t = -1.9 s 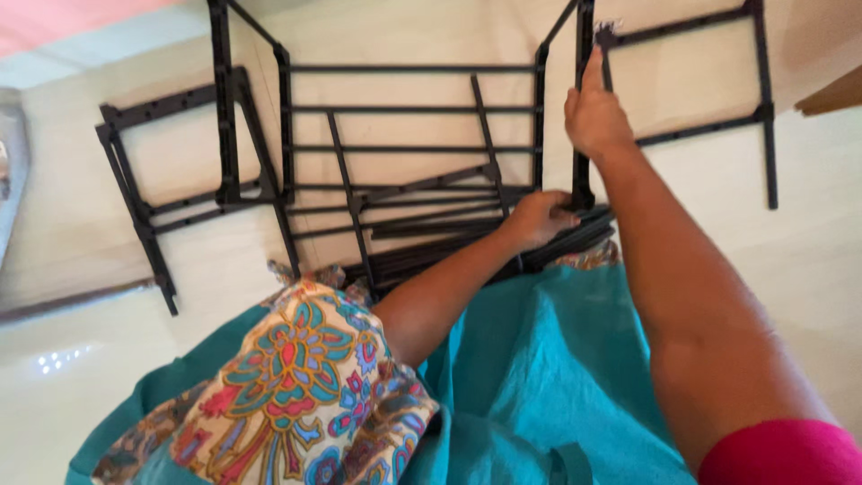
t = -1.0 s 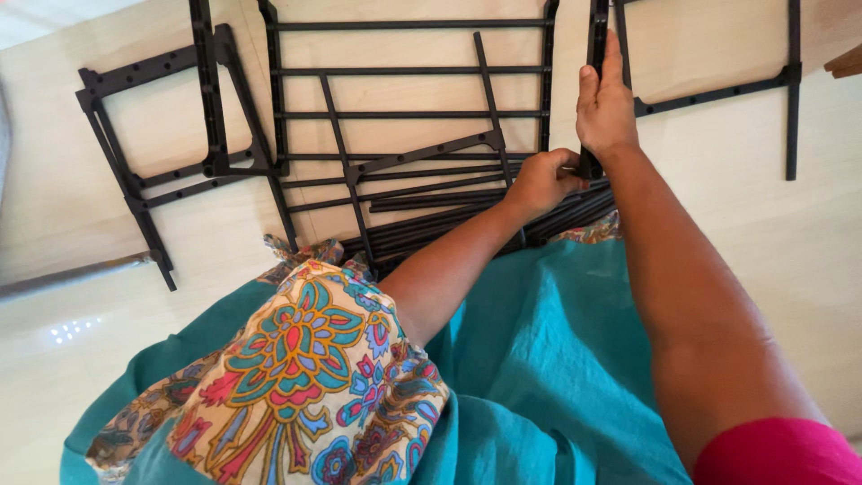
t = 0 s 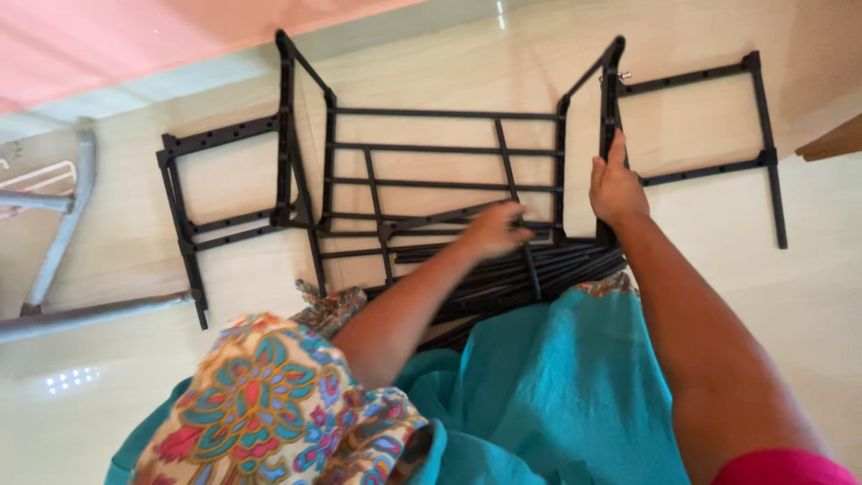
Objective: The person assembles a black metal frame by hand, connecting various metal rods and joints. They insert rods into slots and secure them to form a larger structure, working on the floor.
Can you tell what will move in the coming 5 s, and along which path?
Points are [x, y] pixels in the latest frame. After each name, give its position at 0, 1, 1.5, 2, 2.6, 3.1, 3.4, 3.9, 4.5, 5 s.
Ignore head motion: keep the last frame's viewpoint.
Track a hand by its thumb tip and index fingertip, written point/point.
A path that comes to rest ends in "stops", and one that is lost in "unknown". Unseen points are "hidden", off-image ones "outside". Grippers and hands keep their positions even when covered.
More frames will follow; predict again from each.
black rack frame with four crossbars: [444, 167] [461, 157] [460, 158] [456, 151] [462, 161] stops
black plastic connector bar with holes: [444, 217] [444, 217] [444, 217] [458, 201] [467, 196] [498, 193] [489, 197] [475, 195] [499, 187] [482, 202]
short black rod: [505, 158] [505, 158] [505, 158] [517, 138] [466, 101] [449, 123] [448, 114] [445, 106] [613, 169] [556, 180]
short black rod: [531, 267] [531, 267] [531, 267] [532, 244] [562, 195] [677, 237] [610, 228] [623, 210] [678, 196] hidden
short black rod: [373, 185] [373, 185] [373, 185] [373, 185] [414, 169] [445, 184] [430, 167] [433, 186] hidden hidden
short black rod: [388, 267] [388, 267] [388, 267] [388, 267] [472, 252] [524, 243] [504, 246] [491, 264] hidden hidden
left hand: [528, 231]/[525, 204] [335, 155]/[315, 125] [329, 152]/[310, 115] [330, 154]/[294, 107] [500, 175]/[494, 155] [519, 159]/[512, 167] [508, 161]/[502, 170] [491, 150]/[494, 160] [508, 190]/[521, 171] [503, 191]/[497, 178]
right hand: [597, 160]/[624, 126] [620, 111]/[643, 75] [562, 164]/[561, 144] [528, 250]/[532, 235] [538, 202]/[528, 208] [529, 190]/[542, 184] [518, 193]/[520, 206] [529, 193]/[544, 182] [549, 184]/[542, 155] [605, 146]/[600, 145]

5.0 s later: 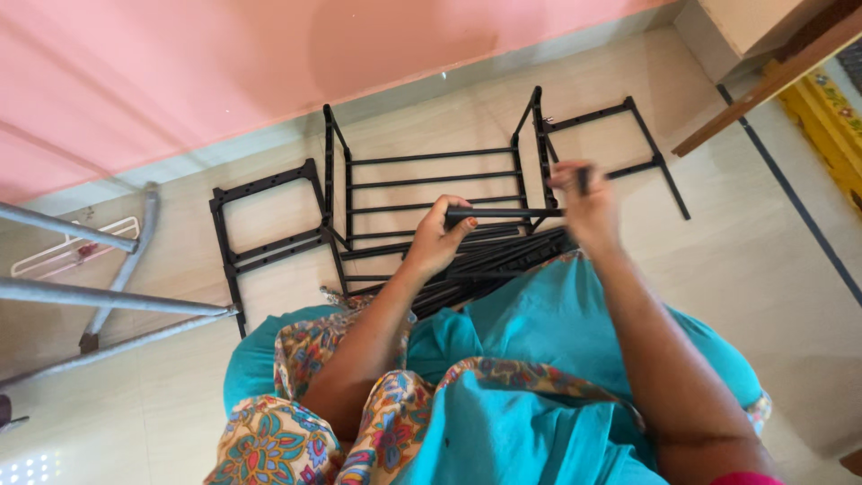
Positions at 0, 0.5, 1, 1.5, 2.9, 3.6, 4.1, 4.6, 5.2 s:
black plastic connector bar with holes: [451, 238] [446, 231] [450, 227] [450, 231] [418, 246] [428, 292] [439, 283] [445, 273] [462, 275]
short black rod: [516, 213] [492, 174] [494, 179] [493, 184] [494, 189] [501, 258] [496, 266] [513, 243] [638, 152]
short black rod: [582, 182] [594, 90] [584, 53] [584, 42] [493, 193] [544, 279] [522, 277] [529, 249] [614, 146]
left hand: [476, 220]/[468, 208] [445, 203]/[437, 197] [445, 205]/[438, 201] [447, 207]/[441, 205] [445, 224]/[436, 215] [462, 285]/[453, 262] [472, 261]/[473, 251] [474, 254]/[475, 242] [485, 228]/[482, 225]
right hand: [564, 169]/[560, 168] [583, 102]/[593, 86] [584, 56]/[595, 47] [584, 43]/[596, 32] [464, 204]/[455, 191] [513, 274]/[509, 264] [487, 271]/[479, 256] [498, 256]/[492, 248] [630, 117]/[620, 124]

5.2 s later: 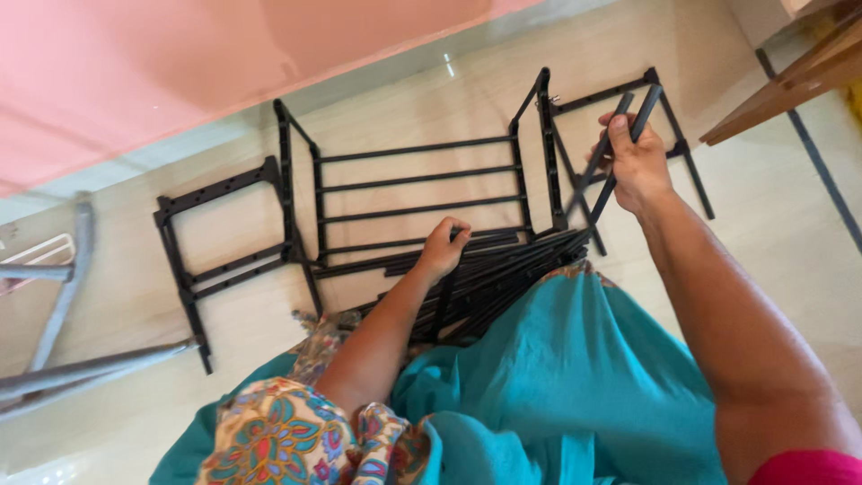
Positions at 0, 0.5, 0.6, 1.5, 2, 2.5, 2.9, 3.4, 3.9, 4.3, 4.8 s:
black rack frame with four crossbars: [420, 193] [420, 193] [420, 193] [415, 166] [420, 162] [423, 160] [414, 163] [405, 172] [409, 169] [403, 172] [402, 183]
black plastic connector bar with holes: [447, 283] [443, 245] stops
short black rod: [625, 152] [626, 14] outside outside outside outside outside [629, 123] [610, 139] [581, 205] [583, 217]
short black rod: [598, 154] [579, 35] [574, 20] outside outside outside stops
left hand: [469, 232]/[465, 229] [484, 229]/[474, 221] [506, 214]/[494, 204] [555, 205]/[537, 147] [554, 203]/[527, 154] [549, 203]/[523, 157] [549, 203]/[526, 155] [537, 202]/[526, 181] [538, 199]/[530, 185] [538, 202]/[533, 183] [540, 207]/[531, 186]
right hand: [616, 116]/[606, 122] [604, 30]/[612, 27] [595, 17]/[603, 15] [568, 11]/[578, 11] outside [544, 1]/outside [568, 23]/[580, 19] [590, 159]/[601, 192] [561, 193]/[572, 219] [534, 250]/[558, 258] [534, 231]/[544, 239]

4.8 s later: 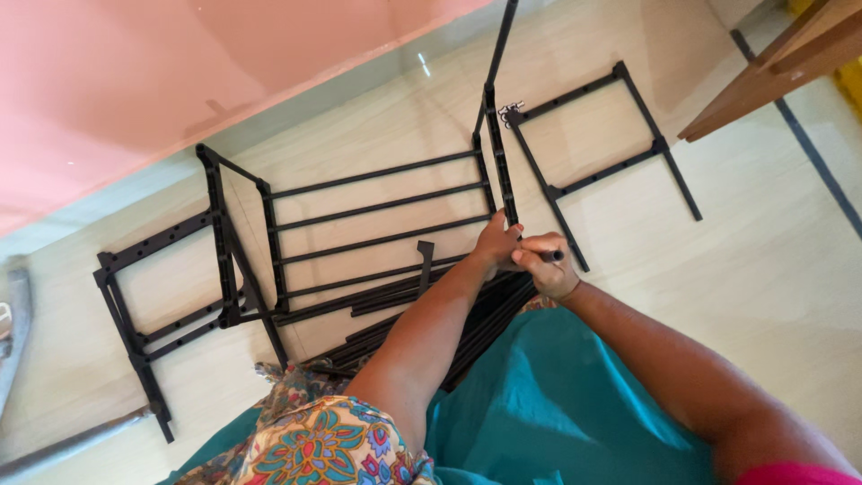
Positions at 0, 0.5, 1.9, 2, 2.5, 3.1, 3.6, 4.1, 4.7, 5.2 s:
black plastic connector bar with holes: [424, 278] [424, 278] [424, 278] [424, 278] [424, 278] [419, 226] [396, 278] [420, 375] [419, 375] [416, 339]
short black rod: [543, 256] [538, 278] stops
short black rod: hidden hidden hidden hidden hidden [357, 313] [280, 264] [322, 307] [393, 320] [384, 292]
short black rod: hidden hidden hidden hidden hidden [451, 319] [436, 267] [500, 303] [532, 311] [491, 274]
left hand: [521, 226]/[511, 206] [532, 224]/[523, 208] [419, 226]/[417, 214] [395, 244]/[393, 232] [398, 369]/[406, 353] [404, 324]/[404, 310] [350, 275]/[355, 266] [403, 318]/[388, 312] [445, 327]/[438, 312] [414, 287]/[406, 273]
right hand: [515, 254]/[526, 260] [559, 206]/[540, 186] unknown

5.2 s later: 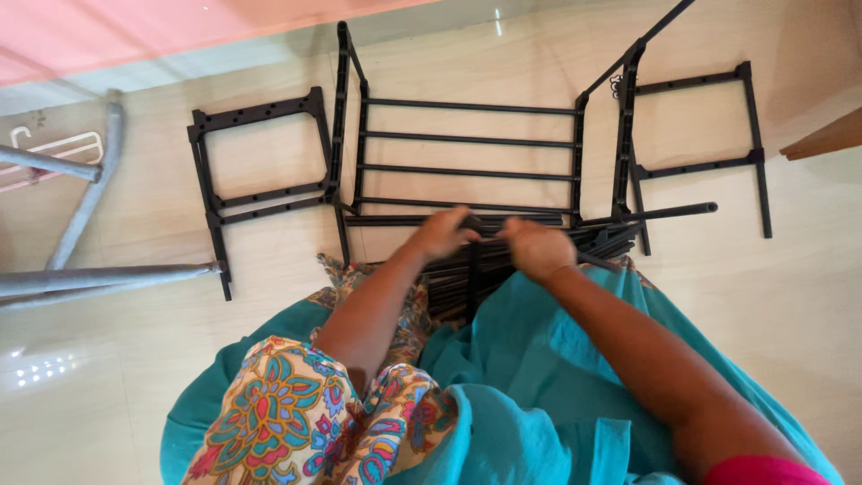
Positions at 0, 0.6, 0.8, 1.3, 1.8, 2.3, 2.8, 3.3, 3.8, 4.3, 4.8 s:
black rack frame with four crossbars: [470, 156] [469, 163] [471, 156] [472, 163] [506, 173] [512, 167] [509, 167] [510, 162] [496, 181] [496, 181] [497, 172]
short black rod: [438, 232] [446, 240] [446, 209] [359, 199] [383, 150] [390, 134] [387, 133] [388, 128] [370, 153] [430, 170] [440, 196]
short black rod: [545, 244] [516, 241] [512, 215] [489, 162] [474, 85] [429, 51] [416, 32] [407, 31] [397, 79] stops
left hand: [468, 235]/[463, 221] [474, 249]/[470, 233] [455, 223]/[448, 217] [373, 183]/[355, 200] [406, 152]/[389, 163] [411, 107]/[394, 73] [408, 103]/[392, 66] [409, 101]/[394, 64] [390, 114]/[374, 90] [406, 159]/[419, 137] [421, 237]/[418, 214]
right hand: [516, 235]/[522, 234] [487, 219]/[482, 203] [487, 193]/[482, 184] [478, 144]/[474, 137] [459, 85]/[470, 64] [413, 54]/[417, 33] [398, 40]/[399, 14] [395, 37]/[395, 11] [437, 109]/[445, 67] [428, 192]/[428, 162] [433, 199]/[439, 189]

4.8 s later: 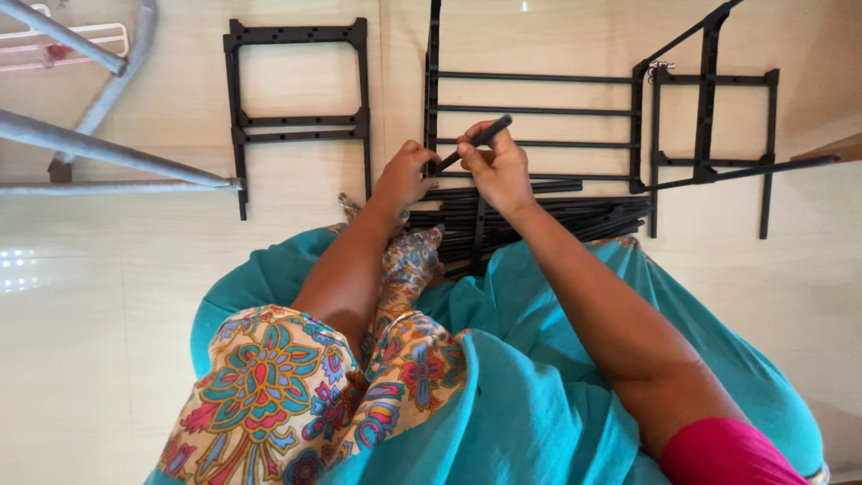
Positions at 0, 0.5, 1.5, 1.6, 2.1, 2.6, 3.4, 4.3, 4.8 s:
black rack frame with four crossbars: [535, 128] [535, 128] [543, 128] [546, 127] [550, 124] [595, 115] stops
black plastic connector bar with holes: [480, 232] [480, 232] [480, 232] [480, 232] [480, 232] [480, 232] [601, 127] [682, 80] [681, 84]
short black rod: [473, 144] [456, 155] [451, 156] [453, 158] [468, 144] stops
left hand: [435, 186]/[438, 161] [439, 181]/[436, 160] [441, 177]/[435, 169] [438, 175]/[434, 168] [440, 172]/[431, 155] [423, 121]/[446, 91] [516, 146]/[530, 109] [552, 202]/[540, 167] [535, 220]/[540, 196]
right hand: [463, 146]/[471, 136] [450, 159]/[454, 147] [434, 169]/[447, 159] [435, 168]/[447, 158] [458, 161]/[466, 128] [497, 242]/[496, 232] [537, 156]/[553, 155] [555, 145]/[564, 130] [578, 148]/[572, 118]

